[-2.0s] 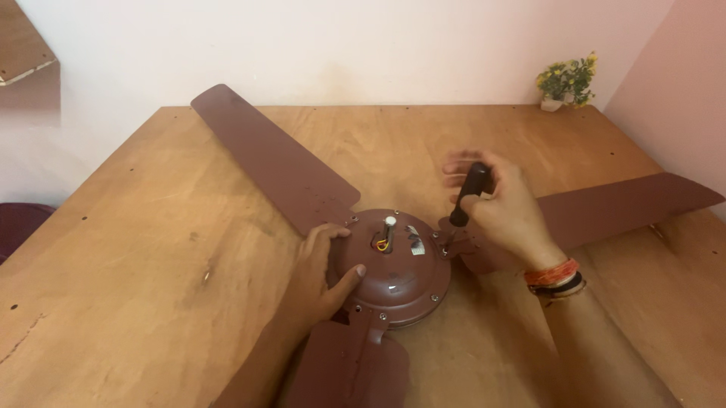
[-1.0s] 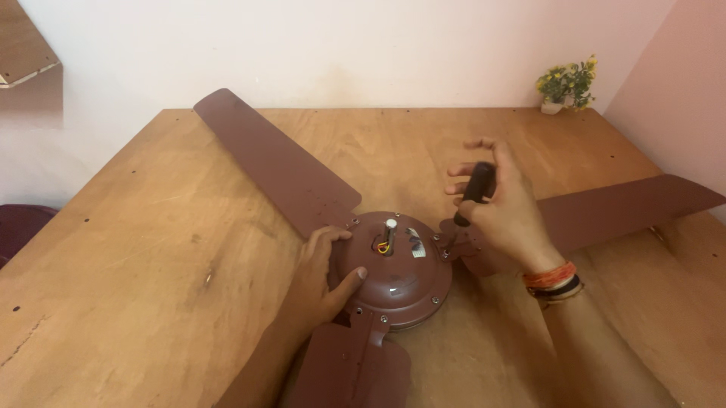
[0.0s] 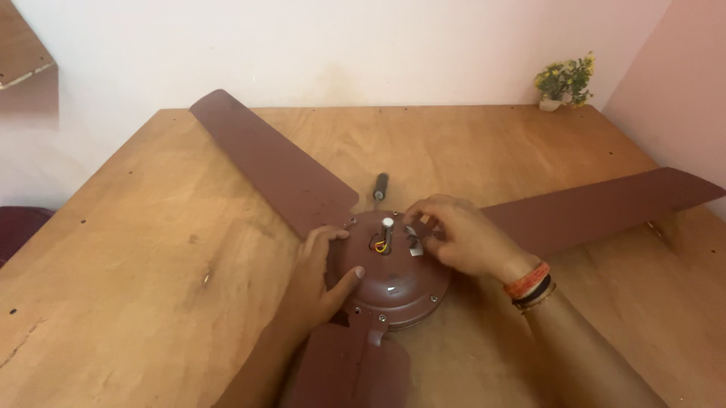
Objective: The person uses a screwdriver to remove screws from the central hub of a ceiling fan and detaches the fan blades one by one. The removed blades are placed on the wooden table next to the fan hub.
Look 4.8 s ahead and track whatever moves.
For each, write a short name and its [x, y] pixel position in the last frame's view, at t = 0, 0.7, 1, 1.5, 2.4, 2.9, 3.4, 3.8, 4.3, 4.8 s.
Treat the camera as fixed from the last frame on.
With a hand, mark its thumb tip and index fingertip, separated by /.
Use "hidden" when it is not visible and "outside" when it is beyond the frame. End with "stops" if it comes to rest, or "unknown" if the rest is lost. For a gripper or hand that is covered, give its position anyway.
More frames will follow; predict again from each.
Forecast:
black-handled screwdriver: [380, 190] [384, 173] [397, 190] [455, 223] [445, 253] [447, 240] [455, 322] [458, 214] [466, 192] [460, 194]
right hand: [427, 241]/[409, 220] [396, 195]/[378, 162] [402, 196]/[399, 185] [439, 243]/[460, 230] [444, 257]/[435, 243] [458, 249]/[444, 240] [466, 343]/[462, 332] [472, 230]/[449, 192] [467, 189]/[481, 151] [462, 193]/[470, 156]

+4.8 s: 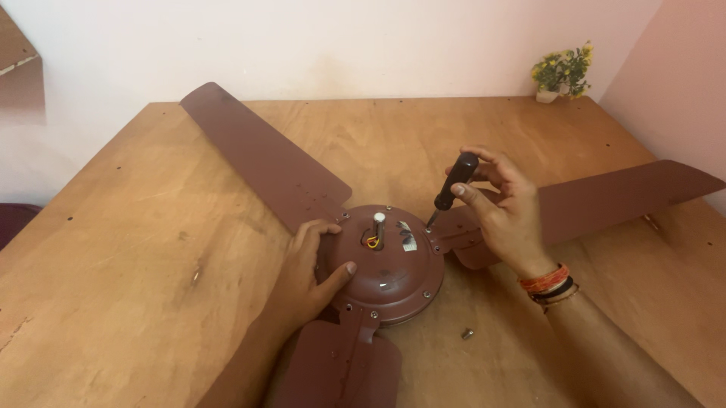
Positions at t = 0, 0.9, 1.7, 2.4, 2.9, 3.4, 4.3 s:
black-handled screwdriver: [453, 188] [435, 194] [449, 190] [443, 186] [419, 191] [432, 193] [441, 192]
right hand: [455, 187]/[463, 149] [421, 186]/[439, 159] [435, 185]/[444, 151] [442, 187]/[437, 137] [414, 190]/[403, 188] [434, 157]/[420, 166] [457, 145]/[445, 150]

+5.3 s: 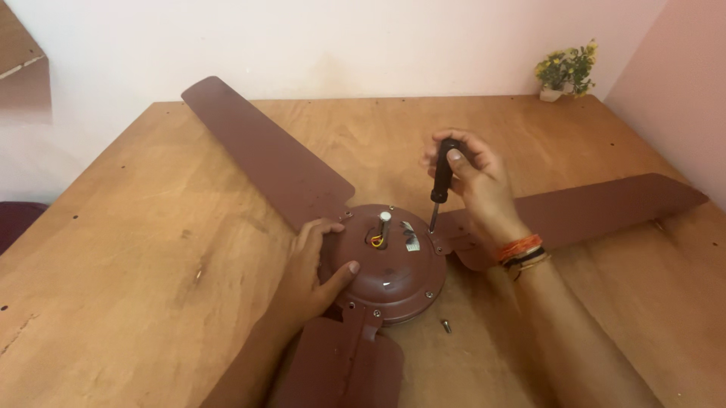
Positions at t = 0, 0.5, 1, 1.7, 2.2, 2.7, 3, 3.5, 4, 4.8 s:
right hand: [453, 147]/[439, 138] [462, 141]/[448, 162] [448, 138]/[441, 144] [459, 141]/[455, 144] [452, 154]/[453, 147] [456, 159]/[462, 140] [440, 174]/[433, 133] [435, 180]/[423, 138] [430, 188]/[422, 146] [433, 191]/[436, 149]

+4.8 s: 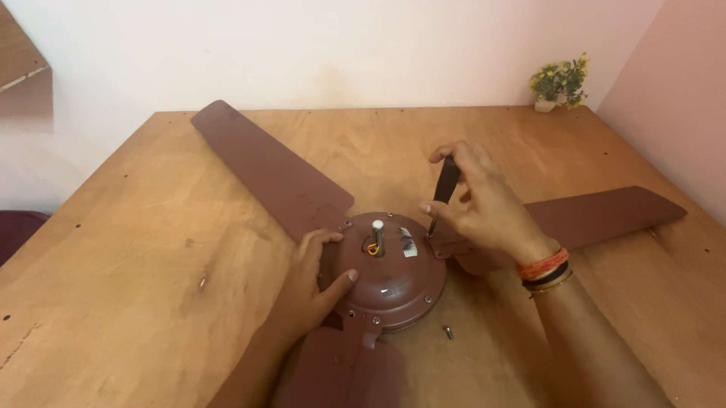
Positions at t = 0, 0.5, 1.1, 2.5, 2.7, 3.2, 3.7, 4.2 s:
black-handled screwdriver: [445, 190] [461, 191] [448, 196] [446, 192] stops
left hand: [353, 273]/[340, 237] [352, 271]/[326, 230] [337, 273]/[322, 241] [338, 272]/[322, 244] stops
right hand: [433, 200]/[436, 159] [450, 187]/[461, 157] [432, 197]/[442, 170] [433, 189]/[441, 153] [442, 189]/[435, 142] [437, 186]/[445, 146] [448, 181]/[440, 143] [444, 180]/[444, 144]

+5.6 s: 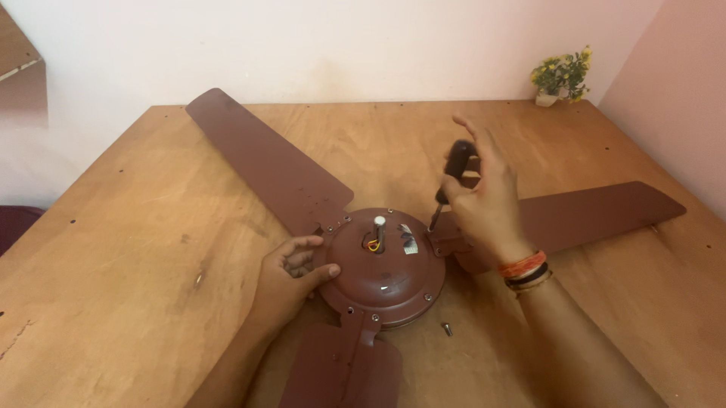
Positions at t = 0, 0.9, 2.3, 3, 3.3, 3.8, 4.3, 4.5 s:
black-handled screwdriver: [450, 182] [450, 183] [440, 213] [448, 231] [433, 282] [446, 229] [442, 237] [445, 232]
small silver screw: [431, 229] [430, 228] [429, 229] [448, 266] [458, 285] [479, 325] stops
left hand: [335, 269]/[322, 241] [335, 268]/[322, 241] [334, 269]/[322, 242] [335, 268]/[308, 228] stops
right hand: [443, 178]/[448, 122] [441, 181]/[450, 134] [427, 229]/[436, 226] [443, 255]/[440, 248] [442, 307]/[436, 306] [438, 280]/[419, 229] [460, 247]/[431, 223] [465, 243]/[437, 228]

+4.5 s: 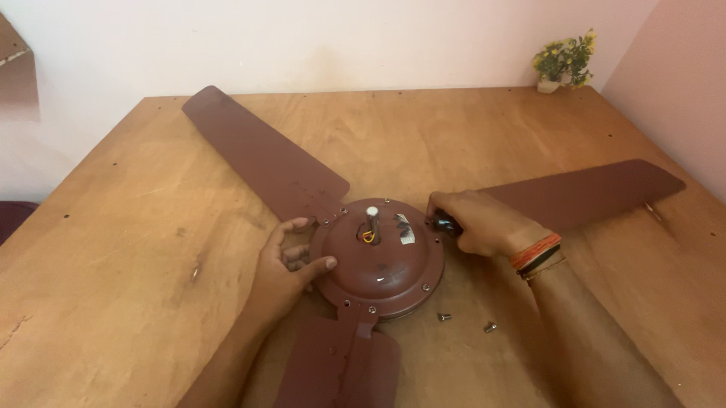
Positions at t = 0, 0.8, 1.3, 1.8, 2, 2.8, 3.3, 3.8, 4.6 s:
black-handled screwdriver: [446, 224] [452, 227] [453, 233] [467, 235] [514, 227] [551, 210] [561, 202] [585, 183] [563, 161]
maroon fan blade: [566, 201] [528, 184] [523, 179] [505, 176] [526, 173] [521, 165] [524, 159] [534, 163] [534, 163]
left hand: [332, 262]/[307, 223] [333, 262]/[309, 223] [332, 262]/[308, 223] [333, 262]/[308, 224] [333, 263]/[308, 224] [333, 263]/[318, 234] [331, 258]/[319, 235] [343, 260]/[332, 225] [361, 232]/[353, 236]
right hand: [466, 235]/[437, 220] [449, 244]/[438, 224] [447, 246]/[447, 239] [459, 254]/[478, 258] [498, 248]/[514, 253] [523, 229]/[539, 196] [537, 211]/[550, 196] [566, 141]/[579, 149] [573, 98]/[542, 112]

